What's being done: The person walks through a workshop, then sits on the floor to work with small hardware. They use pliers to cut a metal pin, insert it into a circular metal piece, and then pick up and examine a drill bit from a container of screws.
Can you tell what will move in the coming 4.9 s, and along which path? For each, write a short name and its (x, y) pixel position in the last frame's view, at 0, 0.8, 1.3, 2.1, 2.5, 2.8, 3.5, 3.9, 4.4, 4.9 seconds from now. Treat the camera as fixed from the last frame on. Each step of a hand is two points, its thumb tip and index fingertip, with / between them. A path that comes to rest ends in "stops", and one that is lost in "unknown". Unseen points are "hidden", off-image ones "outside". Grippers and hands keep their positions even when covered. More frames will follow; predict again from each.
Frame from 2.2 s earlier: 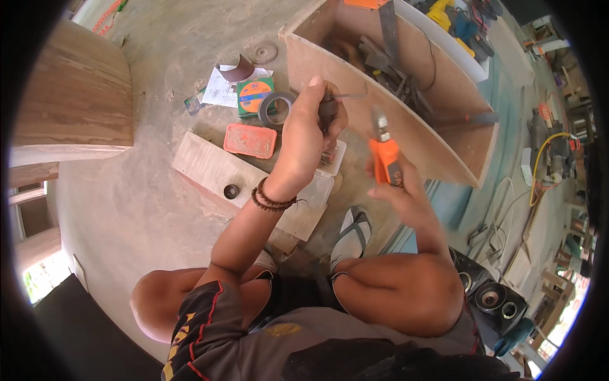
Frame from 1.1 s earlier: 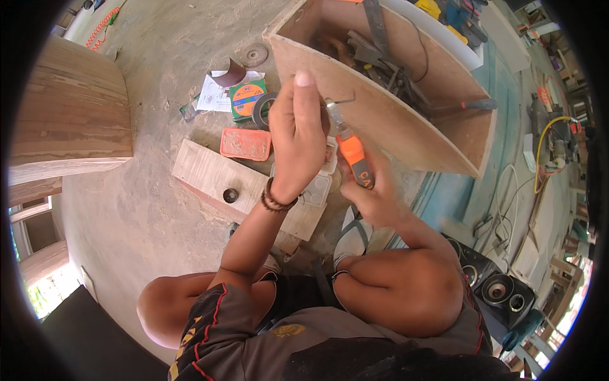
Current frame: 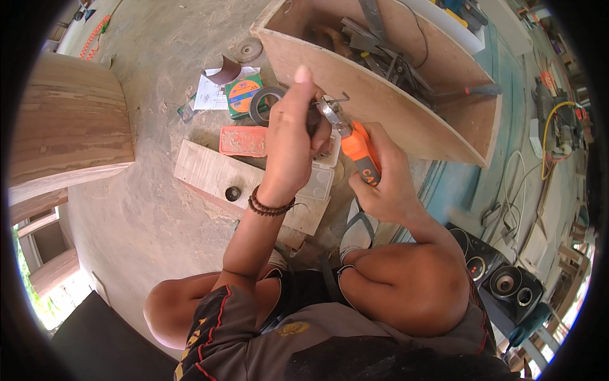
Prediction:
orange-handled pliers: (355, 144) (373, 158) (362, 190) stops
thin L-shaped hex key: (336, 100) (315, 88) (373, 139) (374, 147) (379, 151) (382, 155) (372, 156) (354, 153) (357, 143) (343, 140)
metal hole saw arbor: (313, 114) (302, 105) hidden hidden (360, 157) (361, 160) (346, 154) (327, 147) (332, 143) (322, 139)
small dark metal nut: hidden hidden hidden hidden (360, 167) (360, 168) (345, 164) hidden hidden hidden
left hand: (294, 72)/(318, 112) (296, 73)/(303, 100) (365, 115)/(362, 141) (363, 121)/(362, 152) (356, 112)/(371, 159) (358, 118)/(376, 159) (333, 107)/(357, 150) (286, 104)/(336, 144) (296, 98)/(337, 141) (291, 92)/(332, 137)
right hand: (354, 170)/(354, 134) (373, 183)/(375, 158) (384, 148)/(382, 148) (379, 141)/(391, 161) (390, 135)/(390, 161) (391, 145)/(396, 166) (366, 173)/(390, 148) (361, 166)/(361, 151) (364, 162)/(362, 139) (359, 155)/(356, 135)

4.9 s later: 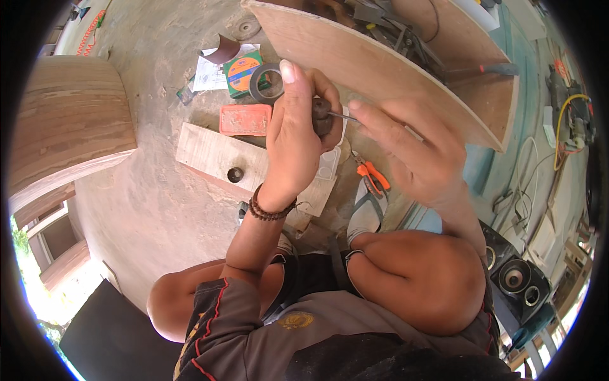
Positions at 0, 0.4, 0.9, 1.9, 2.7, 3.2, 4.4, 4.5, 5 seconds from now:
thin L-shaped hex key: (344, 116) (350, 130) (347, 132) (351, 108) (369, 114) (376, 109) (385, 111) (384, 120) (387, 112)
metal hole saw arbor: (321, 115) (340, 124) (336, 117) (329, 107) (351, 110) (357, 100) (368, 101) (367, 103) (373, 106)
left hand: (282, 63)/(333, 114) (320, 75)/(342, 120) (343, 81)/(337, 114) (306, 63)/(343, 97) (342, 84)/(347, 81) (351, 89)/(358, 79) (357, 98)/(364, 91) (372, 110)/(362, 79) (376, 134)/(364, 74)
right hand: (364, 133)/(360, 110) (363, 143)/(361, 140) (352, 145)/(347, 135) (360, 115)/(360, 105) (377, 127)/(379, 137) (387, 115)/(386, 123) (388, 116)/(389, 127) (388, 121)/(388, 132) (394, 114)/(391, 131)

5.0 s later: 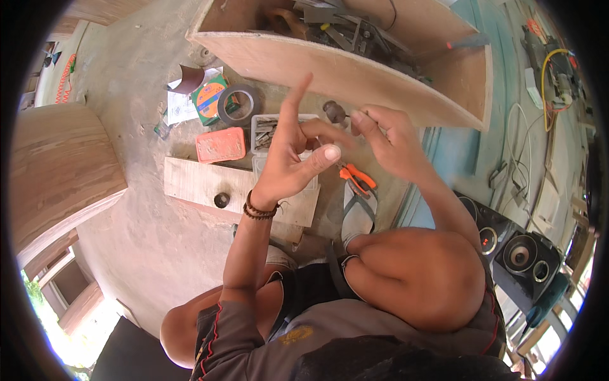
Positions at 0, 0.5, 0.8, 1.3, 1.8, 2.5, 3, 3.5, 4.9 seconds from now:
orange-handled pliers: (353, 174) (353, 174) (353, 174) (353, 174) (353, 174) (350, 173) (347, 173) (348, 159) (350, 159)
thin L-shaped hex key: (349, 116) (345, 121) (348, 131) (337, 121) (346, 127) (314, 114) (308, 113) (313, 121) hidden
metal hole saw arbor: (334, 112) hidden hidden hidden hidden hidden hidden hidden (316, 114)
left hand: (336, 145)/(316, 83) (333, 138)/(333, 115) (335, 132)/(331, 125) (339, 126)/(349, 123) (349, 134)/(352, 119) (296, 107)/(325, 93) (291, 106)/(315, 95) (304, 106)/(311, 106) (265, 123)/(260, 127)
right hand: (356, 117)/(359, 134) (357, 119)/(359, 142) (359, 125)/(357, 152) (357, 132)/(346, 156) (350, 140)/(336, 131) (350, 182)/(360, 166) (348, 189)/(358, 167) (350, 169)/(358, 160) (320, 119)/(322, 115)

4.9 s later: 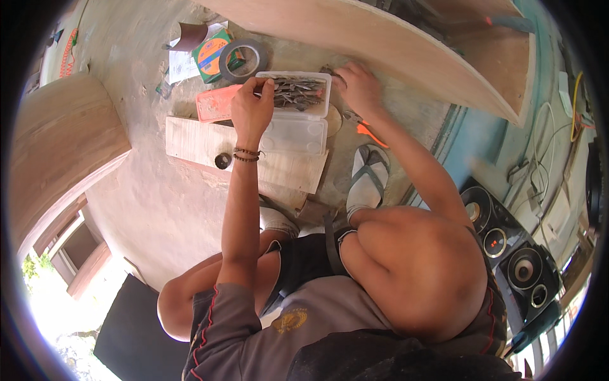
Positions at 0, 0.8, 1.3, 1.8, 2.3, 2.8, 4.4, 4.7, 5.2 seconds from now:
metal hole saw arbor: (330, 73) (326, 94) (318, 127) (324, 139) (337, 112) (323, 107) hidden hidden hidden
small dark metal nut: hidden hidden (304, 130) (297, 135) (291, 138) (238, 139) stops
round dark hole saw cup: (223, 161) (223, 161) (223, 161) (223, 161) (223, 161) (219, 162) (288, 111) (293, 105) (303, 105)
left hand: (270, 80)/(265, 84) (329, 101)/(324, 82) (327, 128)/(324, 114) (328, 144)/(322, 145) (291, 135)/(300, 144) (251, 142)/(238, 141) (278, 108)/(318, 96) (286, 101)/(325, 90) (293, 102)/(324, 92)
right hand: (334, 79)/(337, 74) (343, 100)/(345, 96) (323, 122)/(331, 116) (328, 140)/(329, 137) (339, 111)/(334, 105) (328, 108)/(323, 98) (313, 116)/(301, 103) (322, 108)/(312, 97) (330, 108)/(324, 99)

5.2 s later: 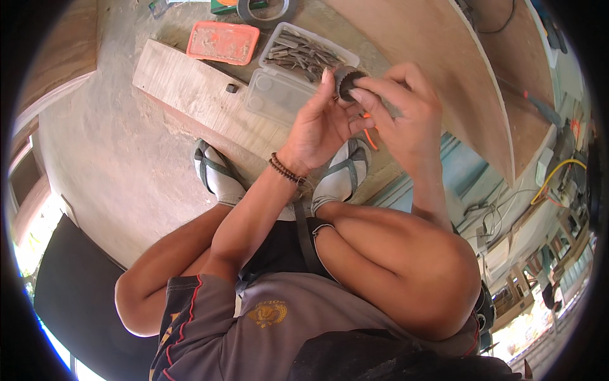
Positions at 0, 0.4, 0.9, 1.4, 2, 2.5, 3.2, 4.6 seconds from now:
round dark hole saw cup: (349, 84) (361, 91) (355, 75) (381, 83) (382, 79) (384, 73) (381, 72) (281, 101)
left hand: (321, 72)/(359, 76) (333, 72)/(368, 86) (336, 71)/(361, 70) (387, 109)/(376, 57) (374, 100)/(369, 81) (378, 95)/(362, 77) (352, 76)/(344, 66) (297, 96)/(285, 88)
right hand: (362, 96)/(362, 85) (375, 108)/(369, 92) (362, 100)/(361, 80) (409, 91)/(377, 83) (419, 89)/(384, 73) (417, 92)/(384, 72) (400, 89)/(380, 70) (377, 96)/(379, 85)

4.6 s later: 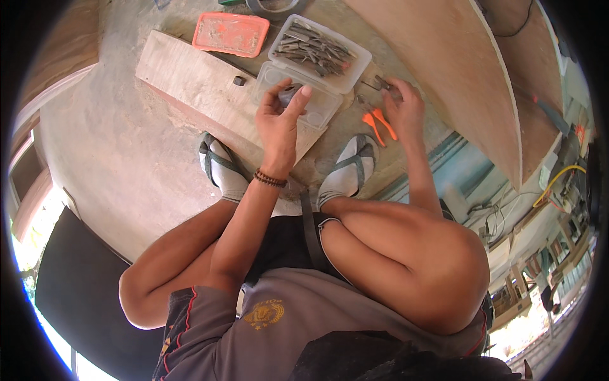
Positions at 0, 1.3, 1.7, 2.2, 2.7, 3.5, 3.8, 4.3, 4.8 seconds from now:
round dark hole saw cup: (290, 96) (227, 96) (227, 95) (225, 95) (228, 94) (230, 93) (227, 93) stops
bunch of metal drill bits: (316, 50) (304, 46) (307, 48) (309, 50) (301, 46) (319, 41) (337, 52) (354, 67) (377, 71)
left hand: (306, 91)/(293, 82) (241, 92)/(214, 86) (240, 93)/(214, 86) (235, 88)/(207, 81) (237, 82)/(213, 75) (239, 81)/(218, 73) (236, 81)/(215, 74) (250, 61)/(241, 50) (274, 59)/(272, 51)
right hand: (386, 92)/(388, 81) (318, 63)/(334, 47) (320, 65)/(327, 54) (320, 67)/(330, 50) (304, 60)/(316, 41) (316, 48)/(328, 35) (337, 61)/(348, 48) (353, 75)/(360, 60) (377, 76)/(378, 65)

